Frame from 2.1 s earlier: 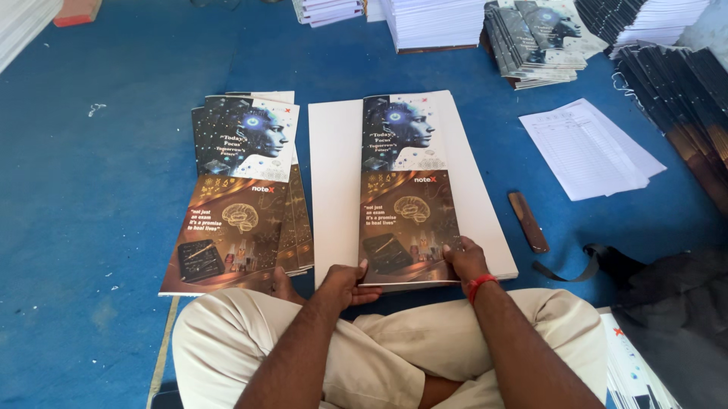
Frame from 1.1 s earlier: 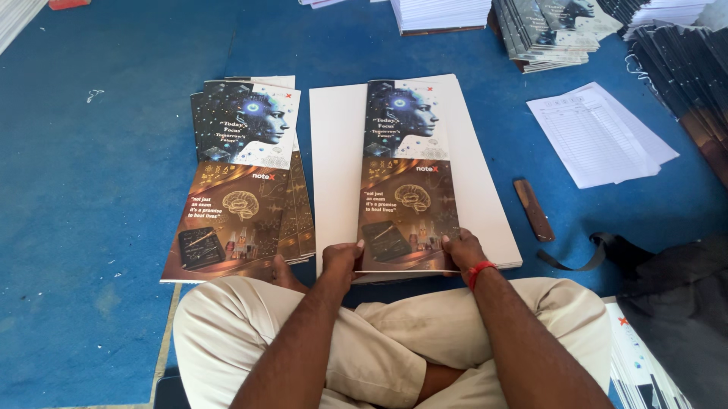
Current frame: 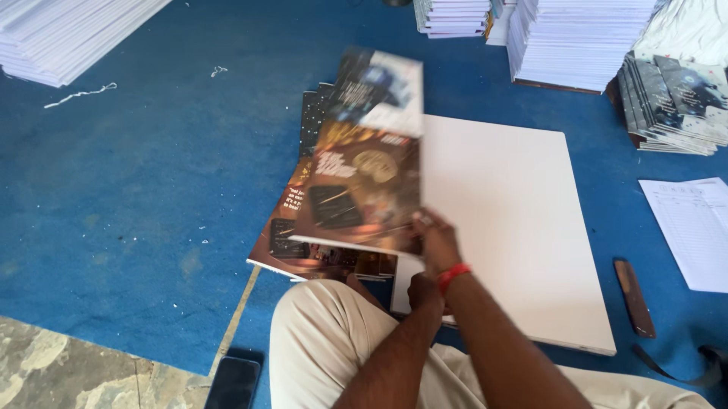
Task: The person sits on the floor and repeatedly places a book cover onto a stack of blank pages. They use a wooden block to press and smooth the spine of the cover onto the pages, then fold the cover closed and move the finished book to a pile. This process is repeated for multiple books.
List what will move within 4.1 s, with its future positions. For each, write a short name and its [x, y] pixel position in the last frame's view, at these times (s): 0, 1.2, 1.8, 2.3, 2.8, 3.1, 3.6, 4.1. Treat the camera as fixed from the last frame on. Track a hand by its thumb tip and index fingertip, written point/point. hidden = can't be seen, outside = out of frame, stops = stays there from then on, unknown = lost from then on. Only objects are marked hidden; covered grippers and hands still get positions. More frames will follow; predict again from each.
printed noteX booklet: [370, 145] [328, 179] stops
printed noteX booklet: [495, 222] [516, 219] [524, 217] [525, 217] [550, 205] [567, 188] [537, 156] [519, 166]
left hand: [436, 270]/[441, 279] [450, 287]/[436, 262] [465, 296]/[445, 264] [469, 297]/[454, 264] [504, 306]/[496, 278] [499, 263]/[494, 248] [539, 184]/[531, 148] [518, 198]/[505, 171]
right hand: [412, 216]/[413, 204] [584, 301]/[601, 289] [600, 296]/[618, 293] [636, 286]/[655, 283] [657, 252]/[658, 231] [527, 251]/[524, 243] [466, 263]/[463, 257] [509, 208]/[529, 169]

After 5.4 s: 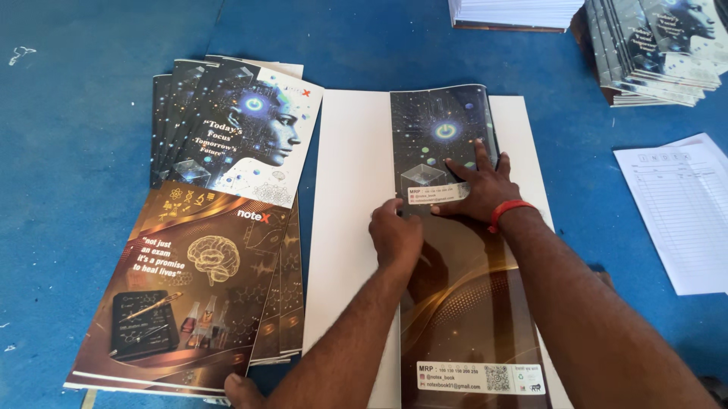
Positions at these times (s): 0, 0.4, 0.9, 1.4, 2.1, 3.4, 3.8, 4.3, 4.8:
flat brown wooden block: [604, 281] [604, 281] [604, 281] [604, 281] [604, 281] [524, 216] [496, 195] [496, 211] [509, 236]
left hand: [411, 218]/[401, 203] [400, 212]/[398, 216] [405, 214]/[390, 201] [389, 210]/[388, 205] [427, 220]/[422, 193] [422, 228]/[432, 197] [422, 230]/[440, 199] [422, 238]/[438, 203] [421, 230]/[440, 202]
right hand: [435, 217]/[449, 161] [434, 218]/[449, 163] [434, 220]/[449, 163] [432, 221]/[447, 164] [433, 216]/[446, 163] [546, 220]/[538, 212] [491, 209]/[483, 191] [495, 222]/[484, 208] [515, 248]/[498, 233]

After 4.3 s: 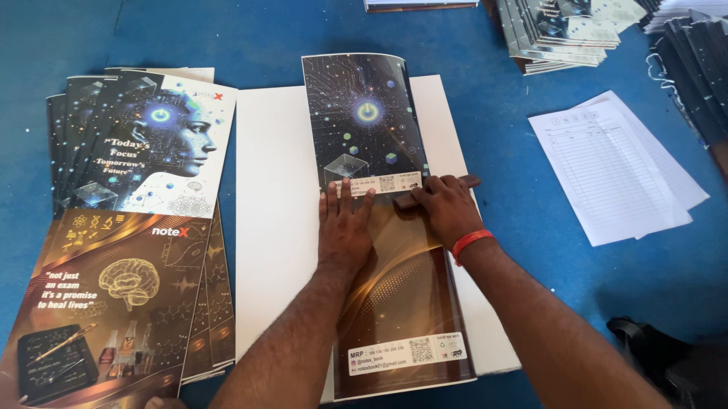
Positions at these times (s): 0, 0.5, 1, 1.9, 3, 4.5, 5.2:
printed noteX booklet: [381, 216] [381, 215] [381, 213] [383, 212] [360, 219] [339, 242] [340, 237]
flat brown wooden block: [437, 191] [453, 216] [465, 243] [483, 310] [483, 372] [405, 263] [399, 185]
left hand: [358, 227]/[370, 191] [357, 220]/[372, 190] [358, 221]/[371, 191] [362, 216]/[372, 189] [339, 222]/[355, 200] [328, 319]/[323, 283] [328, 314]/[322, 277]
right hand: [425, 202]/[415, 191] [446, 225]/[429, 213] [462, 251]/[441, 237] [481, 314]/[452, 299] [488, 365]/[462, 340] [385, 292]/[396, 247] [397, 210]/[391, 177]

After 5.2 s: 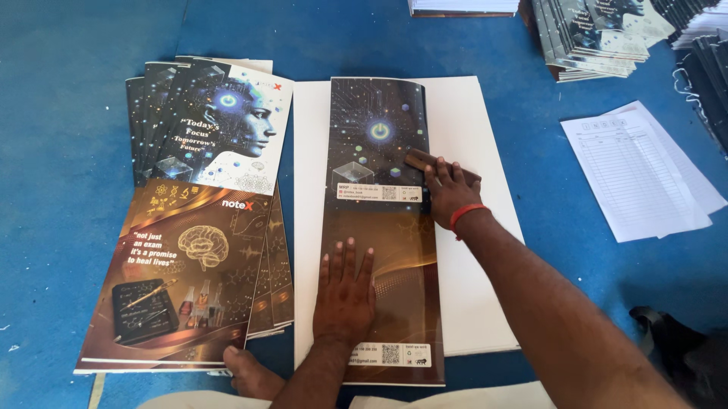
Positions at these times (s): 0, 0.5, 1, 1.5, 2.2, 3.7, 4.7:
printed noteX booklet: [382, 216] [380, 218] [380, 221] [380, 216] [382, 228] [425, 194] [409, 201]
flat brown wooden block: [442, 168] [441, 144] [437, 119] [451, 113] [566, 245] [581, 280] [581, 280]
left hand: [373, 281]/[368, 248] [373, 281]/[368, 248] [373, 281]/[368, 248] [373, 282]/[367, 250] [373, 288]/[369, 256] [430, 251]/[438, 243] [357, 318]/[355, 325]
right hand: [434, 195]/[429, 166] [436, 166]/[429, 140] [441, 142]/[432, 116] [450, 134]/[447, 108] [559, 270]/[565, 238] [466, 301]/[469, 278] [458, 306]/[462, 279]

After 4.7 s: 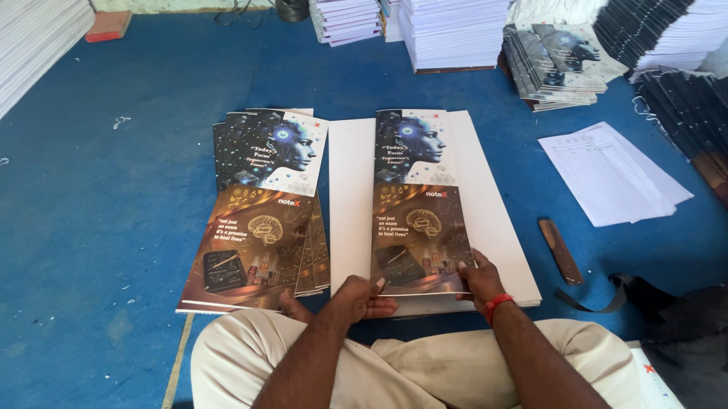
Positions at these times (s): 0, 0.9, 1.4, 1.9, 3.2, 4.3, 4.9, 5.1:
printed noteX booklet: [417, 195] [342, 148] [266, 188] [283, 183] stops
printed noteX booklet: [483, 207] [483, 207] [483, 207] [483, 207] [432, 195] [405, 168] [402, 182] [400, 182]
left hand: [382, 281]/[382, 289] [362, 253]/[376, 266] [374, 268]/[367, 270] [384, 273]/[375, 254] [406, 251]/[396, 228] [380, 243]/[385, 212] [369, 195]/[359, 195] [368, 197]/[359, 198]
right hand: [459, 265]/[462, 248] [379, 219]/[386, 191] [296, 267]/[304, 240] [415, 241]/[412, 232] [516, 199]/[532, 177] [393, 191]/[405, 148] [385, 214]/[392, 172] [382, 213]/[389, 172]

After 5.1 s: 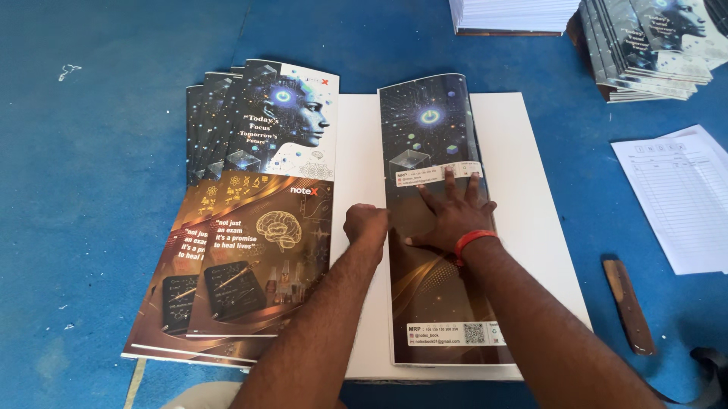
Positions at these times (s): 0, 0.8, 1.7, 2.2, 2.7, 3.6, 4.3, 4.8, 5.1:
flat brown wooden block: [628, 304] [628, 304] [628, 304] [628, 304] [628, 304] [628, 304] [628, 304] [630, 305] [565, 226]
left hand: [388, 214]/[375, 211] [382, 213]/[373, 209] [385, 209]/[364, 210] [380, 215]/[375, 213] [393, 219]/[395, 195] [405, 240]/[396, 195] [406, 258]/[408, 189] [405, 255]/[409, 193] [410, 261]/[431, 190]
right hand: [408, 247]/[421, 186] [403, 248]/[417, 189] [404, 247]/[417, 188] [406, 249]/[419, 189] [408, 247]/[420, 188] [445, 235]/[472, 187] [531, 243]/[542, 209] [612, 302]/[641, 281] [567, 228]/[558, 216]

